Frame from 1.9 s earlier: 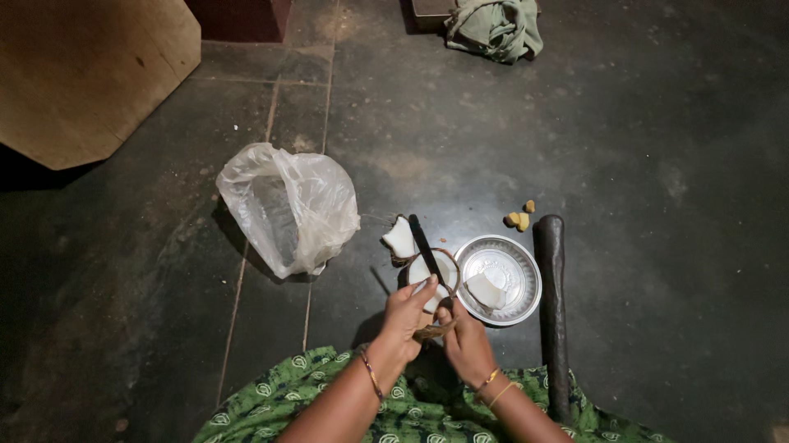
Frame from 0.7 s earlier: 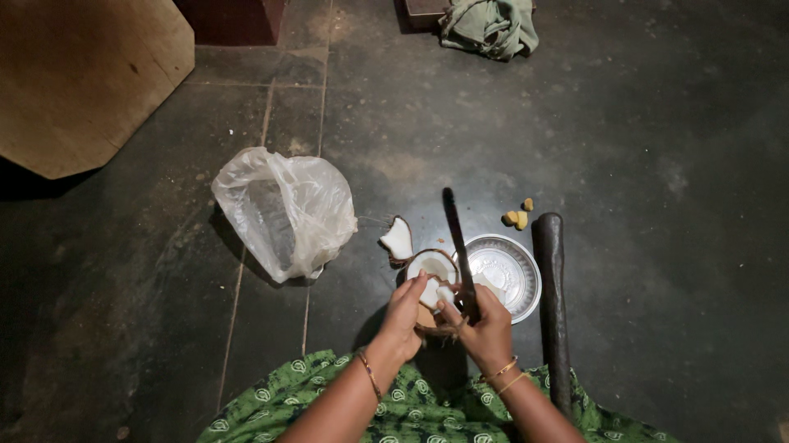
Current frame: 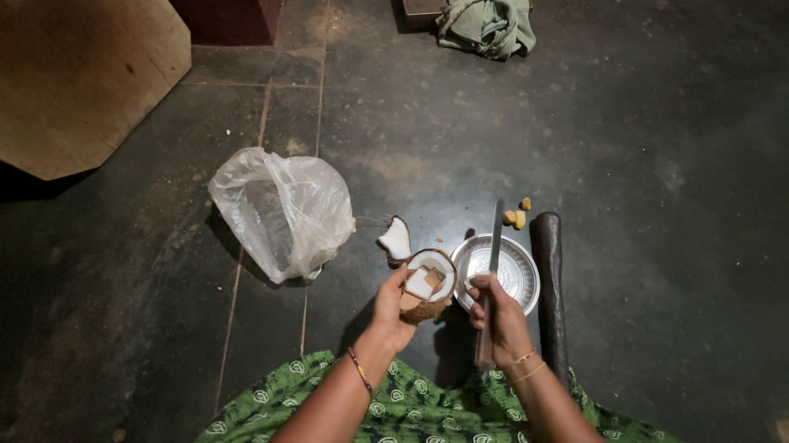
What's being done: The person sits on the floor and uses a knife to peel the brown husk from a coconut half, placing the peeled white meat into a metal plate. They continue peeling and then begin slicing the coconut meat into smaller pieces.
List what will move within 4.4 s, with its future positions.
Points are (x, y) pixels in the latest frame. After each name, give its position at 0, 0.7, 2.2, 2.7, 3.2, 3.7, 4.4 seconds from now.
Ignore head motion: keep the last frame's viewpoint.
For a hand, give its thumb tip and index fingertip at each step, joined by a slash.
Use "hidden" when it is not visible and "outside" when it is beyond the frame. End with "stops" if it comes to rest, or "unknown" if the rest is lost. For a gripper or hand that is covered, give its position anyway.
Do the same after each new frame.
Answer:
knife: (494, 261) (516, 274) (433, 255) (432, 255) (431, 255) (427, 267) (428, 268)
small coconut meat chip: (473, 284) hidden (494, 278) stops
left hand: (405, 267)/(430, 266) (407, 270)/(435, 262) (404, 259)/(426, 264) (416, 270)/(422, 259) (409, 280)/(389, 240) (407, 284)/(395, 250) (403, 285)/(398, 254)
right hand: (493, 277)/(474, 283) (502, 279)/(495, 283) (450, 301)/(455, 309) (448, 302)/(458, 313) (447, 301)/(451, 302) (442, 312)/(445, 314) (444, 311)/(444, 328)

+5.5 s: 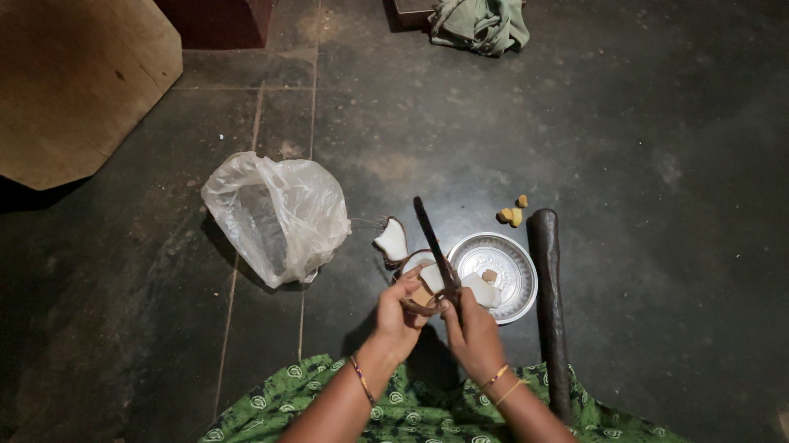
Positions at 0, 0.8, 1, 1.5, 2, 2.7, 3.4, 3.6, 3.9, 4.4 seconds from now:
knife: (435, 250) (460, 246) (463, 241) (459, 245) (446, 271) (422, 278) (415, 286) (417, 290) (416, 293) (417, 303)
broken coconut shell: (429, 290) (429, 296) (429, 293) (420, 292) (424, 284) (381, 255) (386, 261) (389, 265) (388, 266) (399, 279)
left hand: (412, 284)/(427, 268) (419, 285)/(427, 270) (419, 278)/(428, 270) (404, 271)/(424, 272) (419, 278)/(422, 254) (375, 246)/(385, 256) (369, 248)/(367, 243) (369, 249)/(355, 243) (347, 244)/(372, 245) (340, 265)/(396, 265)
right hand: (445, 303)/(451, 300) (455, 292)/(462, 293) (456, 291)/(464, 290) (450, 299)/(454, 304) (439, 308)/(433, 312) (455, 305)/(463, 316) (438, 317)/(450, 323) (438, 321)/(451, 331) (434, 321)/(448, 328) (430, 332)/(439, 335)

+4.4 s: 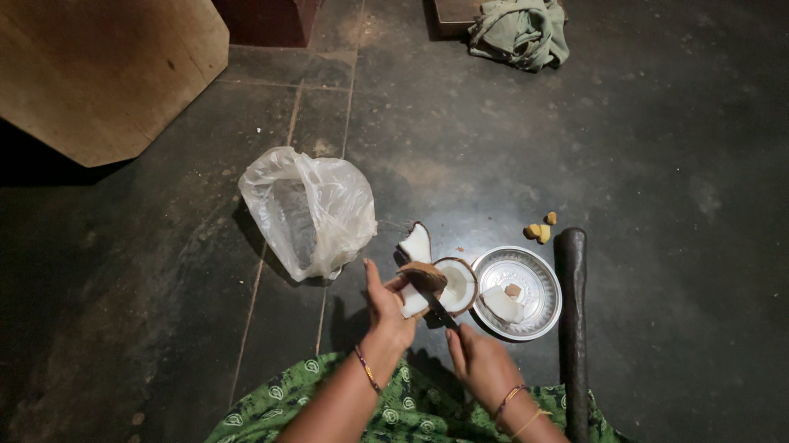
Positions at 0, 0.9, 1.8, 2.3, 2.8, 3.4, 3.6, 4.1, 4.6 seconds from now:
knife: (438, 308) (445, 298) (437, 304) (436, 304) (432, 305) (433, 311) (431, 308) (437, 300) (435, 286)
left hand: (364, 262)/(419, 267) (401, 249)/(433, 262) (390, 251)/(430, 261) (401, 254)/(425, 265) (395, 250)/(429, 267) (388, 252)/(434, 268) (385, 253)/(430, 268) (383, 259)/(433, 264) (374, 258)/(412, 257)
right hand: (449, 337)/(458, 341) (461, 326)/(470, 339) (452, 332)/(458, 346) (451, 337)/(459, 358) (446, 332)/(455, 357) (443, 339)/(449, 351) (445, 339)/(452, 357) (447, 330)/(453, 337) (456, 322)/(463, 333)

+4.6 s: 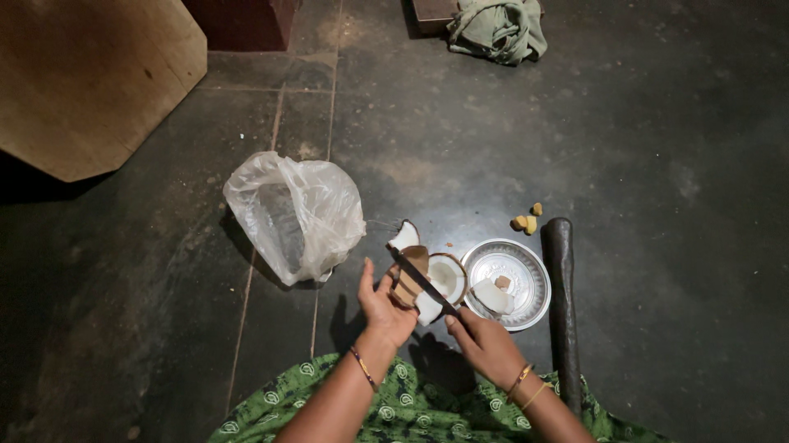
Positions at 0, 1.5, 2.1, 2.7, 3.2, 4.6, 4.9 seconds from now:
knife: (427, 285) (505, 258) (495, 271) (567, 262) (577, 264) (468, 264) (479, 258)
broken coconut shell: (411, 276) (309, 272) stops
coconut half: (445, 277) (445, 277) (445, 277) (445, 282) (414, 277) (353, 254) (353, 254)
angular coconut piece with shell: (404, 235) (404, 235) (404, 235) (404, 235) (404, 235) (424, 290) (430, 305)
brown-skinned coconut meat chunk: (428, 309) (456, 345) (471, 328) (519, 277) (521, 260) stops
left hand: (365, 261)/(403, 258) (456, 356)/(458, 326) (474, 341)/(474, 295) (448, 322)/(443, 284) (424, 304)/(413, 293) (406, 268)/(387, 253) (415, 284)/(437, 299)
right hand: (449, 321)/(456, 331) (497, 302)/(506, 306) (480, 324)/(499, 317) (531, 283)/(537, 285) (538, 282)/(542, 285) (442, 301)/(457, 295) (456, 314)/(469, 300)

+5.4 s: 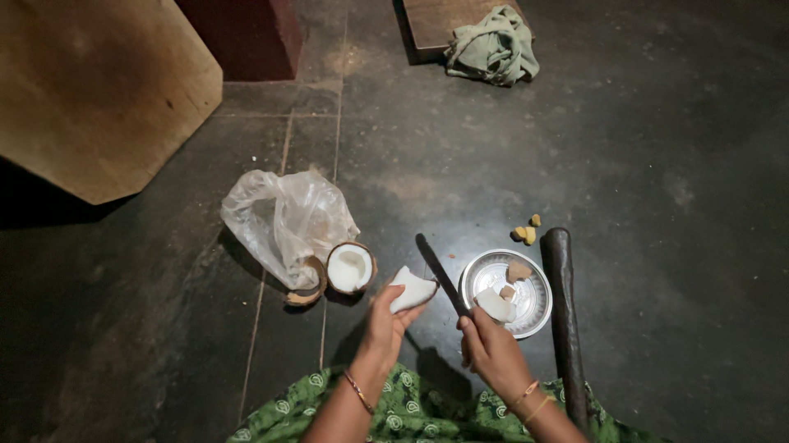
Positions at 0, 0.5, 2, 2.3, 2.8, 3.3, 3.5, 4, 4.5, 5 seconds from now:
knife: (444, 278) (442, 279) (431, 298) (432, 293) (448, 281) (454, 260) (440, 265) (442, 263) (439, 265) (437, 277)
angular coconut piece with shell: (412, 289) (417, 293) (419, 311) (420, 301) (413, 298) (412, 290) (411, 294) (417, 298) (418, 297) (421, 306)
left hand: (400, 287)/(410, 275) (413, 288)/(415, 278) (416, 311)/(421, 301) (415, 297)/(407, 278) (408, 297)/(403, 281) (414, 284)/(419, 282) (425, 285)/(422, 281) (430, 291)/(427, 282) (432, 291)/(429, 283) (435, 300)/(431, 295)
right hand: (462, 322)/(464, 334) (460, 320)/(467, 327) (445, 334)/(453, 344) (445, 331)/(449, 341) (459, 317)/(461, 332) (464, 309)/(462, 320) (457, 313)/(454, 325) (455, 316)/(455, 329) (453, 317)/(456, 321) (453, 326)/(451, 323)

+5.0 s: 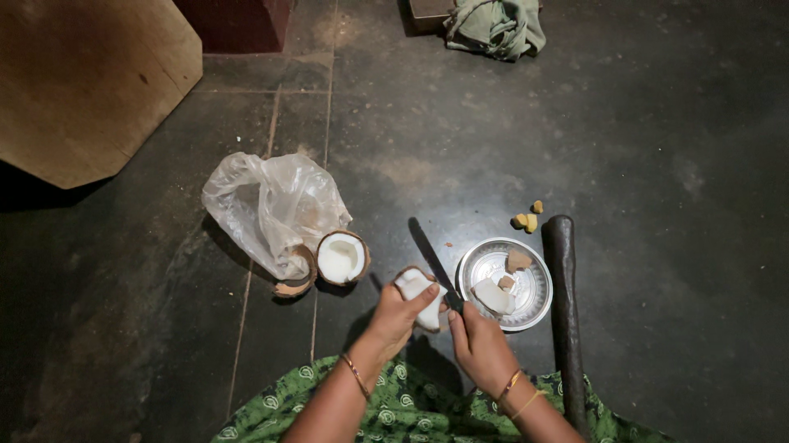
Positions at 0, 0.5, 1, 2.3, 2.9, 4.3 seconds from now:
knife: (436, 266) (433, 268) (427, 275) (420, 279) (421, 276) (461, 269)
right hand: (452, 316)/(450, 312) (446, 315)/(450, 322) (443, 324)/(443, 337) (437, 324)/(438, 340) (435, 323)/(439, 331) (441, 316)/(445, 308)

